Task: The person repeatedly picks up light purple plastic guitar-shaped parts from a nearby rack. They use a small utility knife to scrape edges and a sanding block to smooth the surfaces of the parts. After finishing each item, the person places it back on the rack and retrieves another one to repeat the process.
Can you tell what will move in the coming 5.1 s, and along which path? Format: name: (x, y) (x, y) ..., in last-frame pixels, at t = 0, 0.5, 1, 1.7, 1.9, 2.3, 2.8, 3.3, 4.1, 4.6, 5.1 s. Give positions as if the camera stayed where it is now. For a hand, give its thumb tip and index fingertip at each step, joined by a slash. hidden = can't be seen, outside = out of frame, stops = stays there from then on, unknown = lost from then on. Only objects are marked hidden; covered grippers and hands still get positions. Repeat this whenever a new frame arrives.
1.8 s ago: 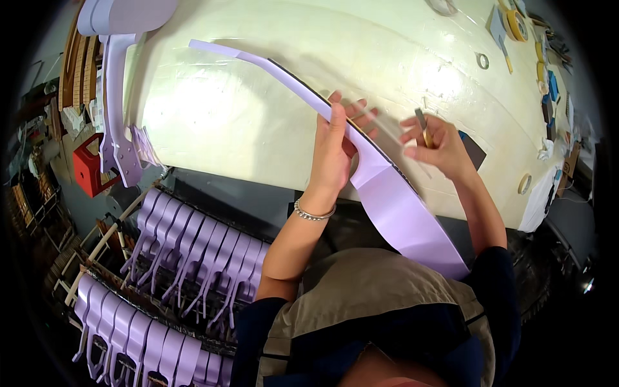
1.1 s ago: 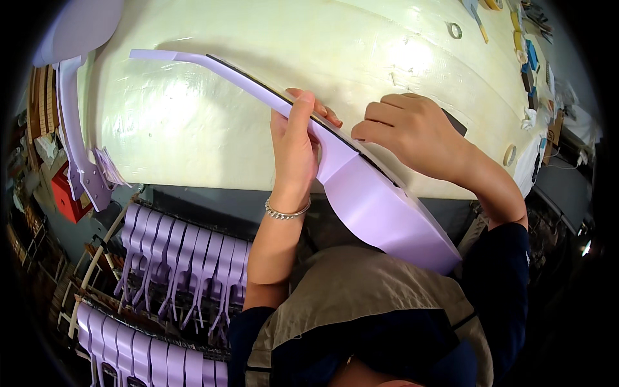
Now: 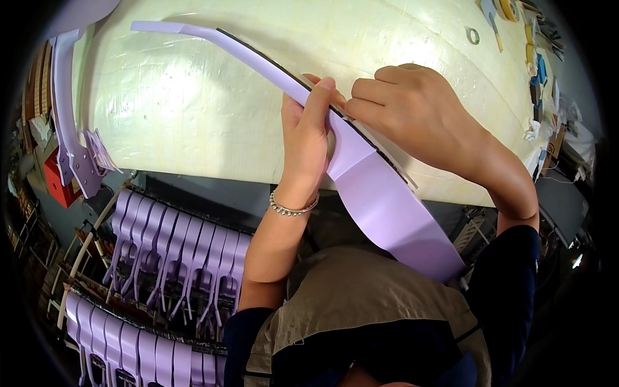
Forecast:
light purple ukulele: (361, 176) (360, 176) (360, 175) (361, 175) (361, 176) (362, 176) (362, 176) (363, 175) (365, 182) (375, 178) (376, 173)
yellow-handled utility knife: (349, 118) (362, 130) (375, 142) (370, 136) (387, 154) (384, 153) (386, 151) (396, 149) (447, 92) (371, 9) outside
clear plastic strip: (351, 121) (351, 119) (351, 120) (349, 122) (350, 123) (349, 125) (349, 125) (348, 125) (400, 67) stops
left hand: (326, 78)/(324, 87) (327, 79)/(325, 88) (326, 79)/(330, 89) (326, 78)/(328, 89) (324, 79)/(329, 92) (323, 78)/(330, 96) (323, 78)/(330, 96) (323, 79)/(325, 91) (363, 147)/(322, 91) (376, 144)/(324, 86) (351, 126)/(329, 87)
right hand: (366, 109)/(363, 104) (388, 122)/(377, 115) (400, 137)/(398, 133) (395, 136)/(395, 133) (409, 149)/(410, 146) (406, 149)/(408, 147) (405, 146)/(406, 146) (406, 146)/(402, 140) (440, 78)/(438, 48) (373, 28)/(345, 35) (249, 15)/(249, 14)

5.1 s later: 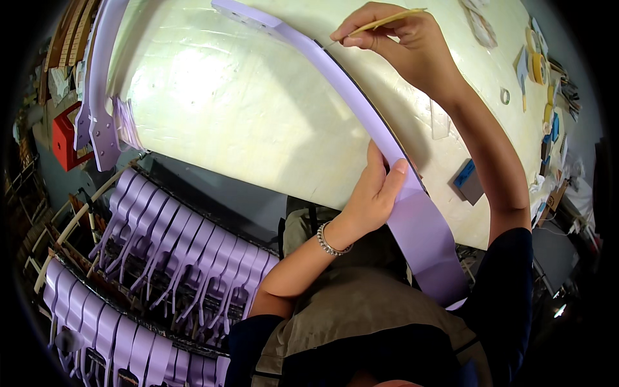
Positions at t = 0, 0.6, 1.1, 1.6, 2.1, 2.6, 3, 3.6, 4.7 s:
light purple ukulele: (410, 208) (410, 210) (409, 207) (410, 209) (409, 207) (407, 209) (400, 210) (395, 210) (402, 209)
yellow-handled utility knife: (373, 25) (352, 19) (398, 65) (437, 139) (452, 184) (457, 197) (478, 104) (476, 100) (476, 100)
dark sanding block with blue end: (469, 181) (469, 181) (469, 181) (469, 181) (469, 181) (469, 181) (469, 181) (463, 175) (441, 181)
left hand: (398, 163)/(382, 122) (389, 156)/(379, 123) (381, 163)/(379, 120) (373, 155)/(383, 126) (374, 157)/(375, 120) (371, 156)/(378, 120) (415, 184)/(375, 122) (378, 143)/(367, 119) (377, 141)/(374, 120)
right hand: (349, 39)/(346, 37) (334, 36)/(327, 35) (373, 78)/(369, 73) (418, 139)/(416, 137) (436, 183)/(434, 175) (443, 200)/(440, 189) (476, 114)/(463, 105) (457, 188)/(463, 145) (437, 176)/(435, 150)

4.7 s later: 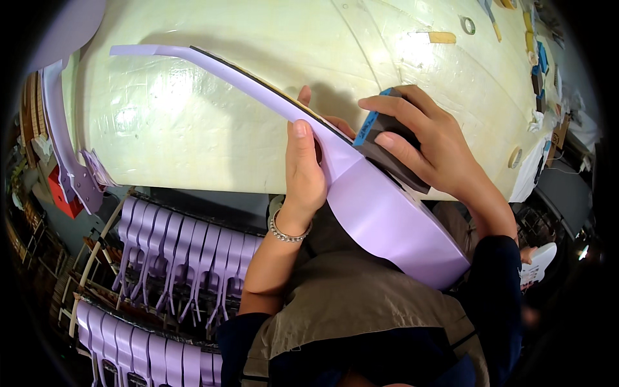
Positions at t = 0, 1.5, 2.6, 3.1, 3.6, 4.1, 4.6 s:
light purple ukulele: (355, 184) (361, 183) (446, 224) (285, 9) outside (333, 65) (332, 66)
dark sanding block with blue end: (392, 143) (257, 63) (495, 30) (476, 159) (443, 177) (437, 175) (419, 107)
left hand: (295, 119)/(306, 93) (310, 126)/(322, 96) (576, 148)/outside (385, 73)/(392, 78) (402, 106)/(423, 57) outside outside
right hand: (381, 140)/(372, 108) (233, 28)/(250, 23) outside (490, 129)/(478, 107) (429, 169)/(432, 146) (418, 170)/(424, 144) (376, 82)/(381, 53)

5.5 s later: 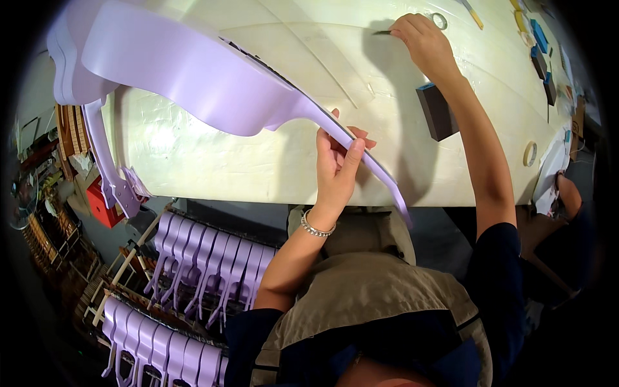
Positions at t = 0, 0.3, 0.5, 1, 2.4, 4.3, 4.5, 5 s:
light purple ukulele: (266, 102) (261, 107) (263, 106) (261, 112) (273, 101) (284, 104) stops
yellow-handled utility knife: (390, 32) (342, 50) (375, 68) (384, 111) (297, 87) (305, 92) (310, 95) (314, 103)
clear plastic strip: (334, 63) (334, 63) (348, 77) (321, 117) (316, 107) (322, 108) stops
left hand: (359, 139)/(341, 112) (337, 139)/(328, 114) (316, 121)/(316, 100) (329, 115)/(322, 101) (332, 104)/(335, 103) (336, 106)/(336, 105) stops
right hand: (394, 31)/(398, 27) (335, 62)/(348, 40) (353, 82)/(361, 60) (381, 117)/(370, 113) (322, 84)/(306, 79) (334, 92)/(334, 87) (339, 96)/(341, 93) (341, 98)/(342, 95)

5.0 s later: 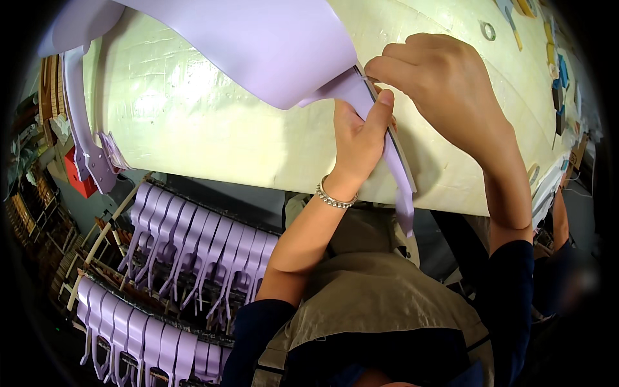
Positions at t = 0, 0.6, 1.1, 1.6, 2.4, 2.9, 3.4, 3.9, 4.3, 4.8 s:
light purple ukulele: (318, 74) (319, 71) (318, 70) (319, 70) (319, 72) (319, 71) (317, 70) (310, 66) (297, 68) (350, 79)
yellow-handled utility knife: (368, 78) (364, 63) (364, 65) (363, 57) (378, 94) (378, 91) (378, 95) (420, 140) (410, 47) (410, 47)
dark sanding block with blue end: (496, 107) (496, 107) (496, 107) (496, 107) (496, 107) (496, 107) (496, 107) (496, 107) (496, 107) (445, 161)
clear plastic strip: (373, 90) (378, 90) (376, 91) (377, 90) (373, 88) (375, 86) (374, 86) (379, 101) (404, 65) (404, 65)
left hand: (385, 88)/(382, 91) (343, 98)/(381, 87) (328, 91)/(382, 101) (337, 92)/(380, 93) (336, 91)/(381, 95) (333, 89)/(385, 99) (332, 90)/(382, 99) (339, 83)/(367, 77) (391, 167)/(371, 123) outside
right hand: (398, 81)/(404, 78) (395, 69)/(398, 71) (402, 74)/(392, 70) (388, 62)/(383, 60) (400, 90)/(399, 90) (408, 88)/(394, 86) (405, 99)/(403, 100) (397, 147)/(393, 125) (451, 96)/(490, 71) (428, 155)/(436, 109)

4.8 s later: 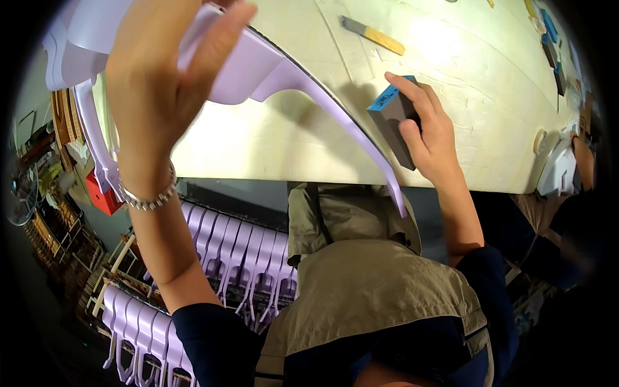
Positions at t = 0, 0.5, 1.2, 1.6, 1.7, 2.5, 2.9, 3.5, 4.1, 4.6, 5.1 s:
light purple ukulele: (256, 70) (254, 69) (245, 66) (241, 67) (242, 67) (250, 68) (249, 67) (254, 72) (197, 47) (209, 190) (226, 350)
dark sanding block with blue end: (397, 122) (379, 120) (336, 78) (330, 76) (326, 68) (331, 75) (332, 76) (360, 108) (451, 145) hidden hidden
left hand: (241, 4)/outside outside outside outside outside outside outside outside (293, 85)/(306, 65) (305, 190)/(300, 185) (212, 359)/(208, 359)
right hand: (392, 124)/(395, 79) (372, 118)/(372, 84) (331, 71)/(336, 42) (320, 59)/(326, 32) (318, 56)/(324, 30) (331, 68)/(332, 45) (325, 65)/(326, 42) (359, 98)/(354, 78) (377, 141)/(383, 98) (394, 201)/(370, 177) (212, 234)/(217, 229)

